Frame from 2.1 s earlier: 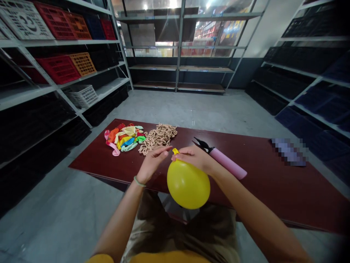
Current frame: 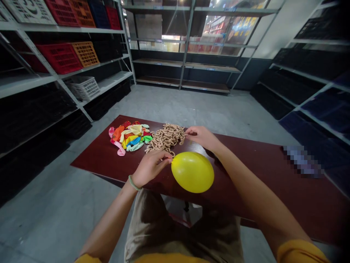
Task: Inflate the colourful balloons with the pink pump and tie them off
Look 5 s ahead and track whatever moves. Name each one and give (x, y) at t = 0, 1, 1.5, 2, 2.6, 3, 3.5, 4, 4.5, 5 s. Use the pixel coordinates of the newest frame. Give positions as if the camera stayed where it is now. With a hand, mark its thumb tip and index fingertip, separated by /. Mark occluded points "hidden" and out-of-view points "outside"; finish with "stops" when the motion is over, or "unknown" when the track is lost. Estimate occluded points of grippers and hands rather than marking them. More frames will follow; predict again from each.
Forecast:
yellow balloon: (192, 172) (209, 174) (208, 180) (192, 144) (194, 150) (193, 152) (196, 156) (198, 157) (204, 156) (201, 154)
beige plastic hook clip: (184, 134) (188, 155) (191, 169) (196, 161) (203, 163) (198, 166) (197, 166) (191, 165) stops
left hand: (171, 160)/(172, 160) (194, 161)/(197, 161) (192, 158)/(189, 161) (197, 159)/(193, 160) (200, 171)/(200, 162) (199, 169)/(196, 168) (201, 172)/(198, 174) (199, 172)/(198, 172) (199, 168)/(197, 168) (197, 167)/(198, 169)
right hand: (186, 136)/(184, 137) (200, 156)/(200, 161) (200, 161)/(196, 161) (196, 167)/(196, 164) (211, 160)/(209, 164) (205, 164)/(201, 165) (199, 161)/(196, 161) (198, 162)/(193, 155) (201, 168)/(198, 169) (200, 169)/(200, 169)

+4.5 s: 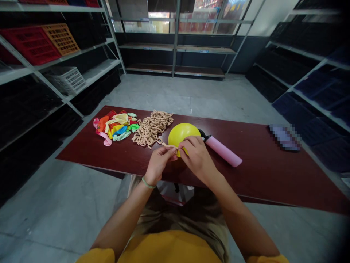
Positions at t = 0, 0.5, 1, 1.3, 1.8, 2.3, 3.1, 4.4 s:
beige plastic hook clip: (170, 146) (170, 148) (173, 148) (173, 149) (173, 150) (175, 150) (175, 149) (178, 153)

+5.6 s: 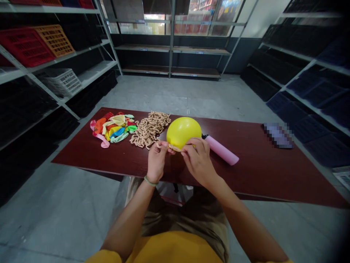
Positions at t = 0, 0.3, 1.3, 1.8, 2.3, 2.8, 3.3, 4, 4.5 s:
yellow balloon: (184, 133) (185, 133) (184, 122) (173, 101) (173, 105) hidden hidden hidden hidden
green balloon: (132, 129) (132, 129) (132, 129) (132, 129) (132, 129) (132, 129) (145, 136) (178, 150) (162, 137)
pink hand pump: (218, 148) (218, 148) (218, 148) (218, 148) (218, 148) (218, 148) (218, 148) (218, 148) (209, 143)
beige plastic hook clip: (171, 147) (173, 147) (179, 145) (171, 115) hidden hidden hidden hidden hidden
left hand: (168, 143)/(168, 147) (169, 143)/(169, 146) (176, 143)/(174, 144) (169, 135)/(165, 126) (121, 136)/(120, 133) (119, 138)/(120, 135) (139, 135)/(142, 131) (183, 150)/(185, 153) (163, 135)/(165, 130)
right hand: (184, 154)/(183, 152) (181, 152)/(182, 144) (189, 133)/(195, 123) (171, 115)/(186, 98) (164, 109)/(162, 99) (128, 125)/(130, 126) (141, 130)/(142, 133) (194, 140)/(188, 134) (214, 152)/(211, 140)

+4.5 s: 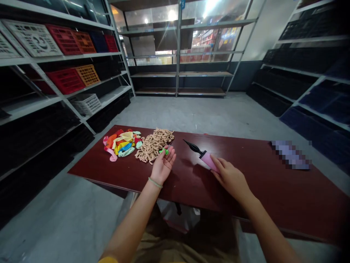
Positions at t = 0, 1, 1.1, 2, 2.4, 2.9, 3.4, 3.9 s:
green balloon: (165, 152) (156, 158) (155, 159) (144, 143) (146, 143) (145, 140) (130, 133) (141, 131)
pink hand pump: (209, 160) (184, 191) (182, 193) (175, 188) (169, 184) (173, 174) (175, 188) (169, 171)
left hand: (165, 150)/(167, 146) (158, 159)/(160, 157) (157, 161)/(160, 162) (150, 147)/(152, 152) (150, 148)/(152, 152) (150, 146)/(152, 149) (139, 139)/(139, 142) (149, 139)/(150, 143)
right hand: (215, 170)/(211, 156) (191, 202)/(186, 182) (188, 204)/(183, 184) (183, 199)/(179, 178) (177, 197)/(173, 178) (180, 184)/(176, 168) (184, 203)/(180, 183) (175, 182)/(173, 164)

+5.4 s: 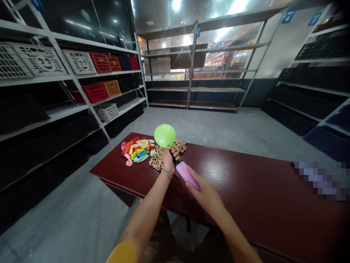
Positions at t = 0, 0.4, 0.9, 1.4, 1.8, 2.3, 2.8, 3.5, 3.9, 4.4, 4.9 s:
green balloon: (165, 135) (148, 133) (146, 137) (144, 140) (140, 137) (166, 127) (150, 137) (147, 136) (160, 141) (161, 137) (175, 143)
pink hand pump: (185, 172) (192, 183) (186, 167) (191, 168) (196, 173) (186, 175) (191, 187) (190, 184) (189, 182) (219, 176) (216, 172)
left hand: (170, 145)/(171, 149) (156, 140)/(156, 142) unknown
right hand: (190, 184)/(188, 168) (200, 196)/(196, 178) (194, 175)/(193, 167) (199, 177)/(198, 165) (204, 181)/(204, 171) (187, 185)/(190, 174) (197, 199)/(197, 185) (194, 197)/(195, 182) (192, 194)/(194, 180) (226, 187)/(228, 175) (221, 182)/(222, 167)

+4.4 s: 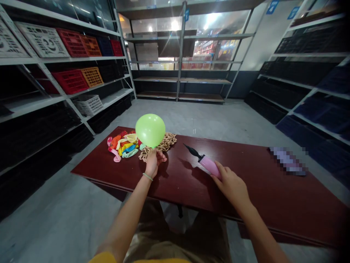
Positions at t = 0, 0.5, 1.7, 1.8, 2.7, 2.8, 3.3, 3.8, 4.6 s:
green balloon: (150, 130) (165, 136) (175, 144) (171, 144) (177, 148) (176, 148) (176, 162) (182, 175) (178, 185)
left hand: (157, 148)/(158, 152) (166, 154)/(165, 159) (171, 164)/(169, 168) (170, 165)/(169, 169) (162, 163)/(158, 168) (162, 162)/(158, 168) (150, 148)/(152, 144) (164, 155)/(164, 157) (160, 159)/(157, 161)
right hand: (214, 174)/(216, 163) (210, 170)/(211, 156) (175, 160)/(164, 154) (174, 161)/(163, 155) (165, 163)/(163, 163) (165, 162)/(164, 163) (165, 145)/(164, 150) (166, 158)/(165, 163) (163, 163)/(163, 170)

